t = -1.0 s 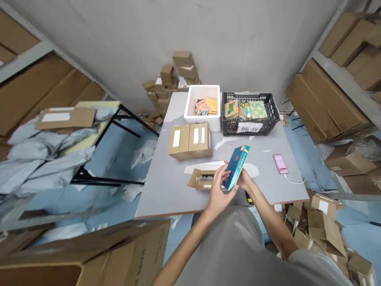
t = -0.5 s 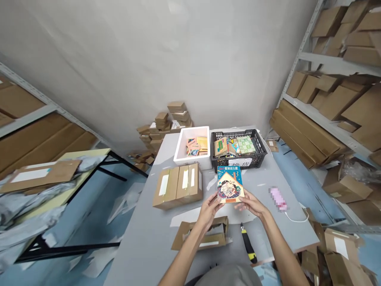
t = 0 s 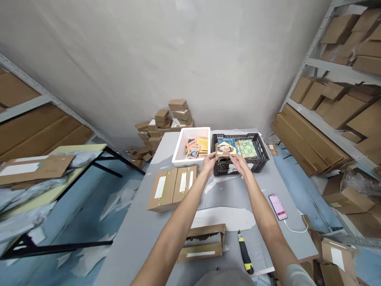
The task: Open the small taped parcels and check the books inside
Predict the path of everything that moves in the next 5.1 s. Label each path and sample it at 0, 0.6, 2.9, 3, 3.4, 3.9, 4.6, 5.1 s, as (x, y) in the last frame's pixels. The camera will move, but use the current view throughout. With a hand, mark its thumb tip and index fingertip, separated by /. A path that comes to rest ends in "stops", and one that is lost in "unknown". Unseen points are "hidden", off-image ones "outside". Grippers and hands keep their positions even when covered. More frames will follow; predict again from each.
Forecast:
opened empty cardboard box: (202, 242) (202, 242) outside outside stops
small taped parcel with white labels: (163, 189) (163, 189) (163, 189) (163, 189) (163, 189) (163, 189) (163, 189) (173, 188)
left hand: (221, 156)/(218, 154) (163, 236)/(162, 239) outside outside outside outside (160, 265)/(161, 260) (167, 209)/(162, 196)
right hand: (231, 153)/(235, 154) (236, 230)/(236, 231) outside outside outside outside outside (164, 234)/(167, 229)

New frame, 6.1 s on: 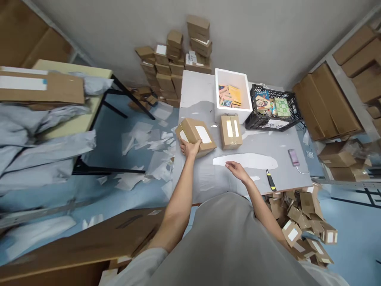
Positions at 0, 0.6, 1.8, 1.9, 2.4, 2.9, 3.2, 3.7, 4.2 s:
small taped parcel with white labels: (196, 136) (230, 173) (229, 177) (229, 176) (228, 167) (231, 173) (230, 177) stops
left hand: (201, 142)/(179, 139) (230, 191)/(233, 172) (219, 181)/(212, 177) (219, 180)/(213, 177) (221, 188)/(217, 182) (219, 181)/(217, 176) (217, 185)/(214, 179) (216, 193)/(213, 183) (217, 190)/(212, 178)
right hand: (223, 165)/(223, 165) (246, 168)/(244, 166) (250, 177)/(247, 173) (248, 176)/(245, 171) (248, 182)/(246, 176) (254, 178)/(251, 171) (250, 181)/(248, 175) (248, 188)/(244, 181) (249, 187)/(246, 181)

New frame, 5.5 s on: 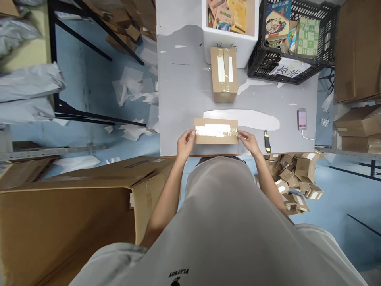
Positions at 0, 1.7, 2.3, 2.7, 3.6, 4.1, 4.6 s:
small taped parcel with white labels: (216, 132) (220, 135) (235, 133) (242, 133) (219, 136) (236, 136) (234, 137)
left hand: (195, 132)/(195, 131) (206, 137)/(205, 133) (212, 137)/(208, 134) (226, 137)/(225, 137) (199, 139)/(199, 136) (248, 159)/(248, 146) (240, 154)/(242, 145)
right hand: (236, 135)/(236, 132) (232, 135)/(231, 139) (259, 131)/(259, 129) (261, 132)/(260, 129) (235, 136)/(238, 136) unknown

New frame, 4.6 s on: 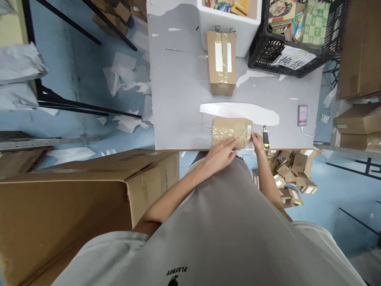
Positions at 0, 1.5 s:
small taped parcel with white labels: (232, 132) (213, 130)
left hand: (237, 150)/(239, 141) (194, 133)/(194, 131)
right hand: (251, 130)/(248, 133) (229, 133)/(235, 132)

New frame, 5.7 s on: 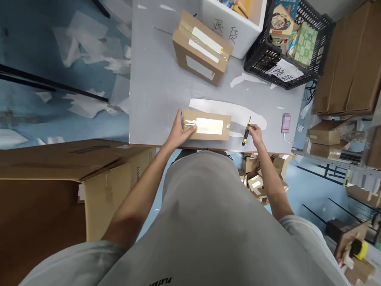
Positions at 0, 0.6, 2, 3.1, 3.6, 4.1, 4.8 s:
small taped parcel with white labels: hidden (205, 126) (203, 126) (207, 125) (216, 128) (213, 130) (211, 130)
black and yellow utility knife: (246, 133) (209, 126) (199, 126) hidden (252, 134) (249, 136) (252, 138)
right hand: (246, 126)/(247, 126) (201, 124)/(206, 126) (189, 127)/(193, 125) unknown

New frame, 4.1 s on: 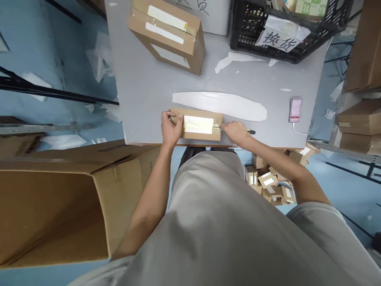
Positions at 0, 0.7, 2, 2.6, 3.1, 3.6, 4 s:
small taped parcel with white labels: (196, 125) (195, 125) (220, 114) (233, 120) (233, 119) (233, 121) (231, 122)
black and yellow utility knife: (237, 130) (244, 132) (250, 126) (251, 124) (251, 123) (251, 125) (245, 130)
left hand: (179, 118)/(174, 116) (178, 115)/(172, 116) (196, 116)/(194, 116) (217, 129)/(213, 109) (218, 125)/(217, 108) (219, 127)/(217, 111) (212, 120)/(214, 110)
right hand: (229, 129)/(225, 128) (232, 128)/(231, 130) (242, 112)/(240, 118) (249, 123)/(246, 120) (249, 123)/(247, 120) (249, 124)/(247, 123) (242, 133)/(242, 125)

